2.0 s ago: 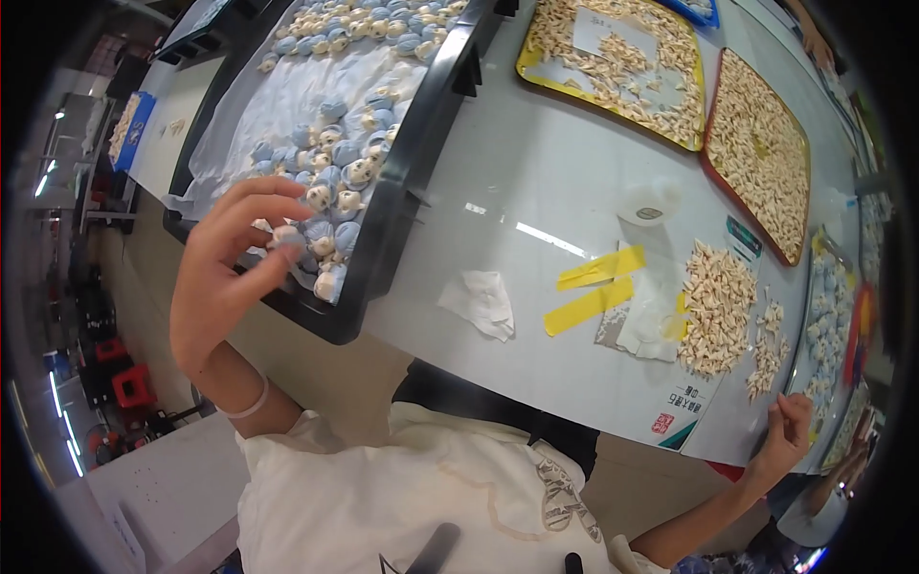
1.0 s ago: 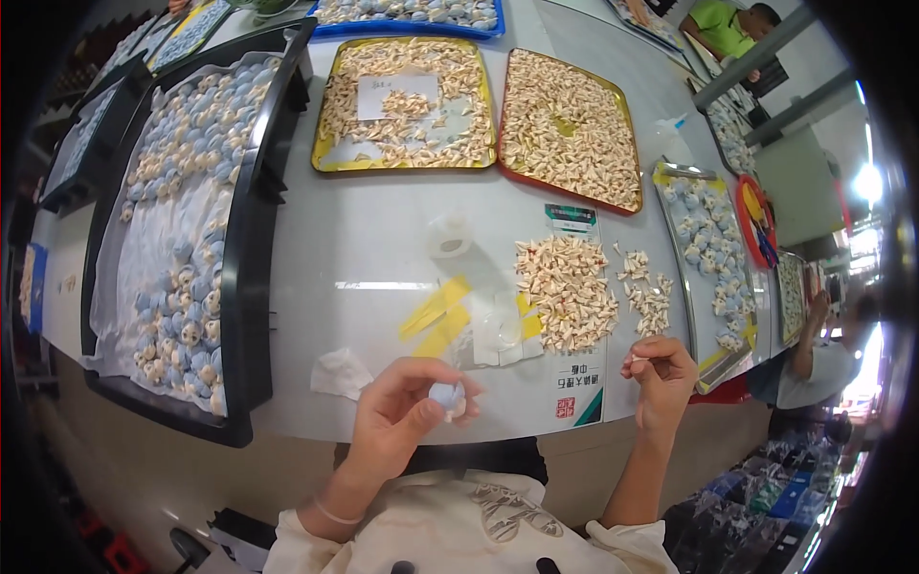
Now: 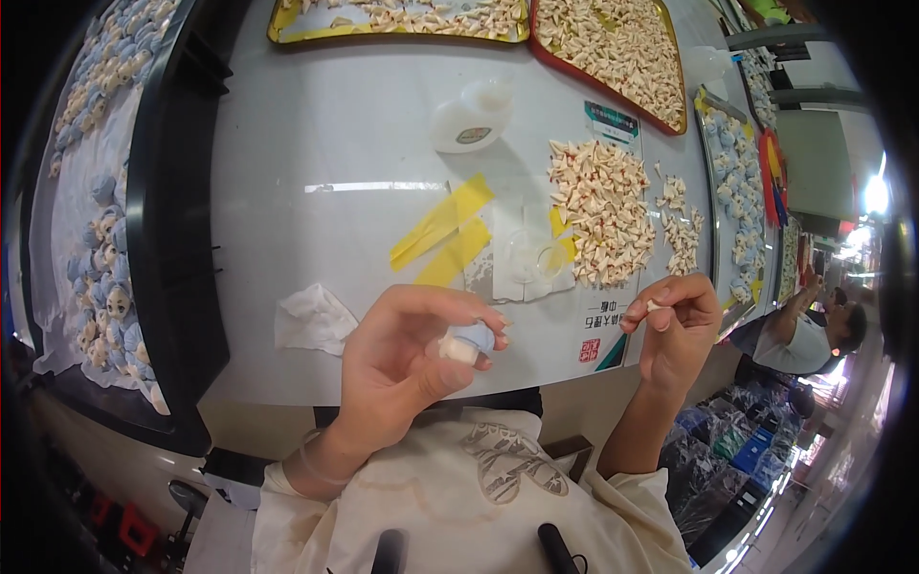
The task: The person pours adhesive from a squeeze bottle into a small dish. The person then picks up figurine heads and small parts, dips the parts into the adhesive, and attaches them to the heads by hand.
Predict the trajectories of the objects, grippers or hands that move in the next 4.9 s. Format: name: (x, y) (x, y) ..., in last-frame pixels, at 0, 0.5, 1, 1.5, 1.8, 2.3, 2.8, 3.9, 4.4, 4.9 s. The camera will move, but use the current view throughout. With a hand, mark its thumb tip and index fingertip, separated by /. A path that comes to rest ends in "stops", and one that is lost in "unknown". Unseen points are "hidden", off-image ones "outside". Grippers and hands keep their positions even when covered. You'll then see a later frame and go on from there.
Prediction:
blue-haired figurine head: (467, 343) (453, 350) (460, 360) (469, 362) (467, 357) (489, 380) (511, 391) (487, 362) (479, 347) (473, 350)
small cream pointed part: (653, 306) (629, 302) (609, 298) (564, 265) (556, 268) (579, 393) (544, 421) hidden hidden hidden
small cream pointed part: hidden hidden hidden hidden hidden hidden hidden hidden (654, 229) (621, 343)
left hand: (468, 380)/(461, 316) (444, 398)/(449, 316) (455, 415)/(464, 343) (464, 413)/(476, 338) (463, 407)/(470, 327) (492, 420)/(494, 356) (513, 424)/(517, 363) (515, 401)/(492, 338) (491, 386)/(472, 327) (482, 393)/(475, 329)
right hand: (654, 313)/(661, 299) (628, 313)/(642, 293) (606, 300)/(622, 290) (588, 268)/(588, 249) (585, 269)/(580, 250) (567, 399)/(594, 377) (535, 426)/(558, 411) (654, 248)/(659, 231) (662, 237)/(666, 232) (607, 355)/(630, 332)

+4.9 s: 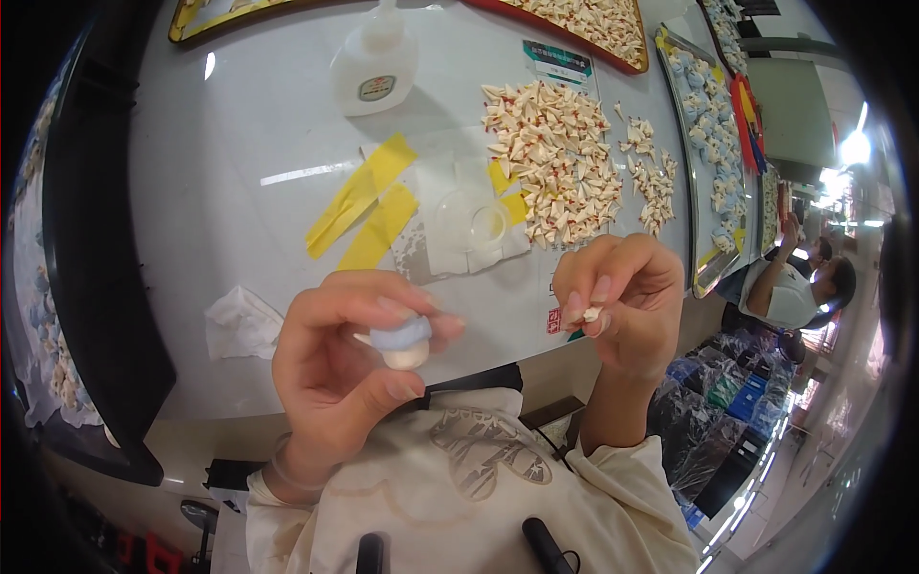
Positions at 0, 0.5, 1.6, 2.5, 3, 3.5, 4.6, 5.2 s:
blue-haired figurine head: (401, 342) (413, 345) (456, 407) (464, 387) (464, 373) (467, 363) hidden hidden
blue-haired figurine head: hidden hidden hidden hidden hidden hidden (61, 394) (426, 383)
small cream pointed part: (592, 313) (512, 226) (486, 405) (489, 391) (480, 388) hidden hidden hidden
left hand: (419, 392)/(399, 316) (426, 394)/(413, 312) (468, 447)/(454, 373) (474, 434)/(451, 343) (452, 409)/(453, 325) (447, 397)/(446, 283) (68, 412)/(56, 379) (448, 422)/(415, 374)
right hand: (576, 328)/(601, 299) (548, 225)/(543, 203) (475, 404)/(522, 397) (483, 416)/(516, 370) (477, 427)/(493, 362) (450, 409)/(481, 332) (656, 209)/(661, 201) (668, 209)/(668, 198)

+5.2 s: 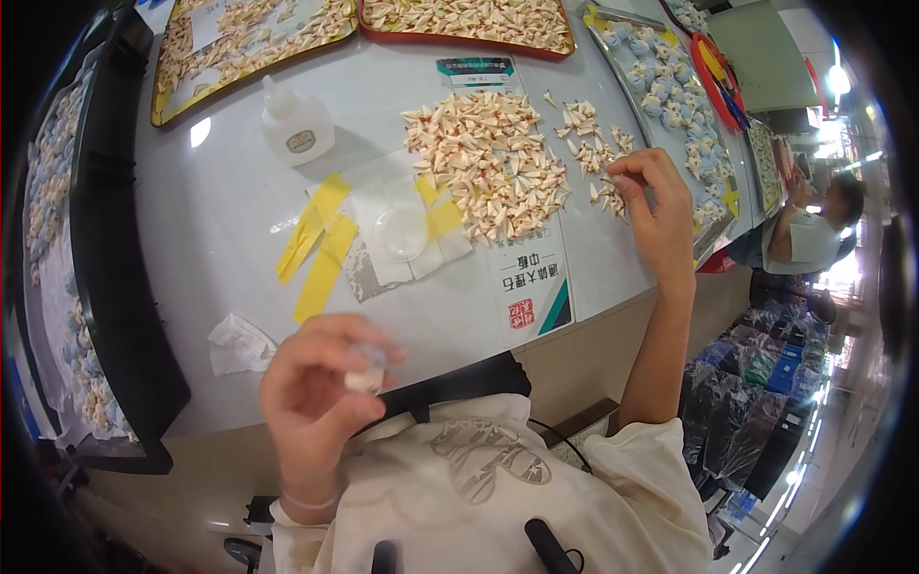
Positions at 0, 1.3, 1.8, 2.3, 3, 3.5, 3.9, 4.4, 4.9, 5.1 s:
blue-haired figurine head: (365, 372) (371, 358) (374, 366) (380, 373) (301, 348) (307, 340) (324, 342) (345, 355) (381, 388) (371, 382)
small cream pointed part: (607, 175) (527, 283) (513, 283) (484, 313) (483, 280) (464, 235) (439, 227) (392, 364) (399, 381) (399, 379)
left hand: (387, 406)/(357, 365) (384, 399)/(354, 333) (390, 412)/(372, 343) (393, 414)/(375, 350) (285, 411)/(301, 313) (277, 395)/(310, 312) (308, 405)/(325, 308) (340, 397)/(344, 331) (398, 425)/(361, 364) (382, 430)/(362, 356)
right hand: (626, 183)/(623, 171) (523, 292)/(531, 266) (512, 286)/(515, 268) (483, 336)/(490, 298) (475, 300)/(494, 268) (471, 241)/(477, 216) (464, 222)/(452, 193) (380, 368)/(419, 348) (400, 385)/(416, 360) (548, 224)/(558, 202)

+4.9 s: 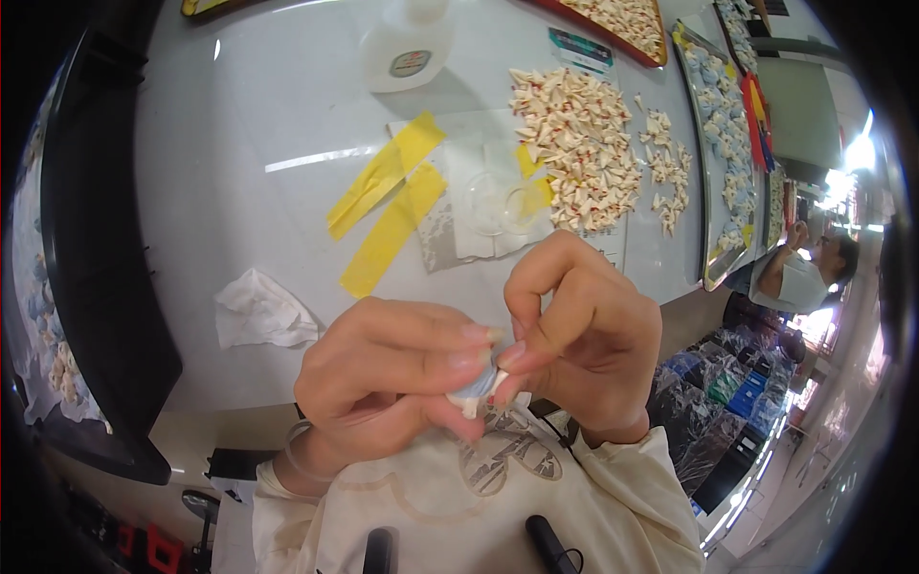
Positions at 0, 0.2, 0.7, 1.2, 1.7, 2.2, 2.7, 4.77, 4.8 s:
blue-haired figurine head: (472, 387) (474, 384) (467, 362) (473, 348) (473, 337) (483, 346) (485, 347) (458, 331) (458, 332)
small cream pointed part: hidden hidden hidden (589, 154) (627, 247) (557, 213) (524, 204) hidden hidden
left hand: (479, 427)/(461, 361) (480, 440)/(467, 353) (458, 443)/(469, 335) (484, 404)/(485, 323) (482, 395)/(485, 296) (486, 401)/(505, 308) (475, 387)/(507, 312) (447, 368)/(460, 257) (445, 369)/(458, 258)
right hand: (493, 384)/(526, 360) (649, 233)/(663, 216) (613, 166)/(617, 152) (605, 168)/(611, 153) (624, 252)/(637, 227) (582, 208)/(589, 182) (576, 197)/(572, 175) (442, 384)/(462, 304) (439, 384)/(457, 304)

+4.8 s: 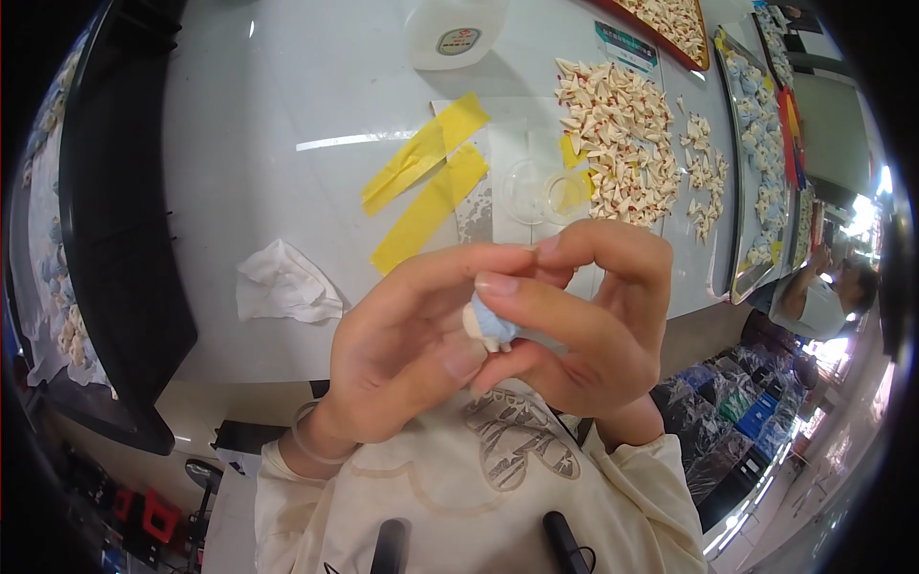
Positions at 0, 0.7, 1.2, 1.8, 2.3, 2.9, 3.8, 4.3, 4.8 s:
blue-haired figurine head: (491, 320) (773, 253) hidden hidden hidden hidden hidden hidden hidden
blue-haired figurine head: hidden hidden hidden (71, 315) (470, 401) (490, 332) (486, 342) (525, 375) (511, 383)
small cream pointed part: hidden hidden hidden (732, 196) (707, 241) (664, 230) (563, 366) (553, 384) (543, 383)
left hand: (474, 358)/(497, 244) (447, 461)/(495, 411) (75, 314)/(68, 265) (72, 317)/(70, 282) (481, 479)/(460, 392) (502, 404)/(505, 300) (466, 426)/(494, 312) (518, 430)/(526, 345) (519, 440)/(518, 376)
right hand: (466, 373)/(494, 291) (775, 256)/(790, 243) (718, 209)/(722, 194) (738, 204)/(744, 199) (707, 243)/(715, 233) (669, 233)/(689, 219) (561, 356)/(597, 341) (538, 382)/(579, 368) (620, 333)/(644, 314)

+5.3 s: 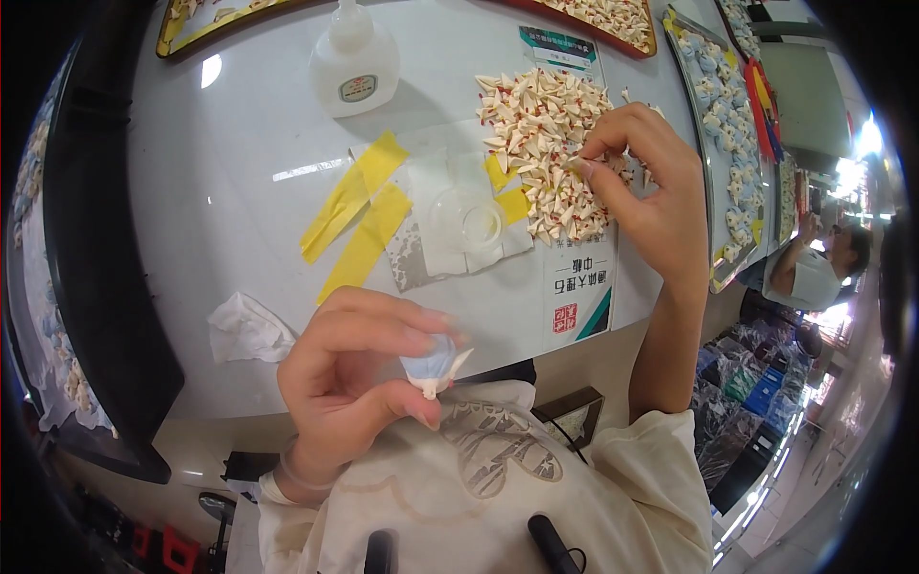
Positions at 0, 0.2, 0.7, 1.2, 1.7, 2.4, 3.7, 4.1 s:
blue-haired figurine head: (428, 363) (430, 361) (428, 367) (426, 378) (424, 384) (464, 408) (487, 400) (492, 392)
small cream pointed part: (577, 162) (630, 170) (645, 207) (532, 218) (480, 224) (492, 401) (499, 410) (495, 393)
left hand: (445, 421)/(401, 338) (446, 437)/(403, 338) (437, 417)/(416, 342) (433, 427)/(425, 341) (428, 435)/(433, 345) (472, 462)/(462, 371) (453, 433)/(464, 308) (465, 425)/(469, 313)
right hand: (601, 169)/(606, 158) (643, 188)/(643, 181) (649, 206)/(643, 184) (554, 223)/(558, 200) (518, 219)/(521, 198) (473, 411)/(522, 400) (486, 435)/(487, 355) (492, 435)/(495, 356)

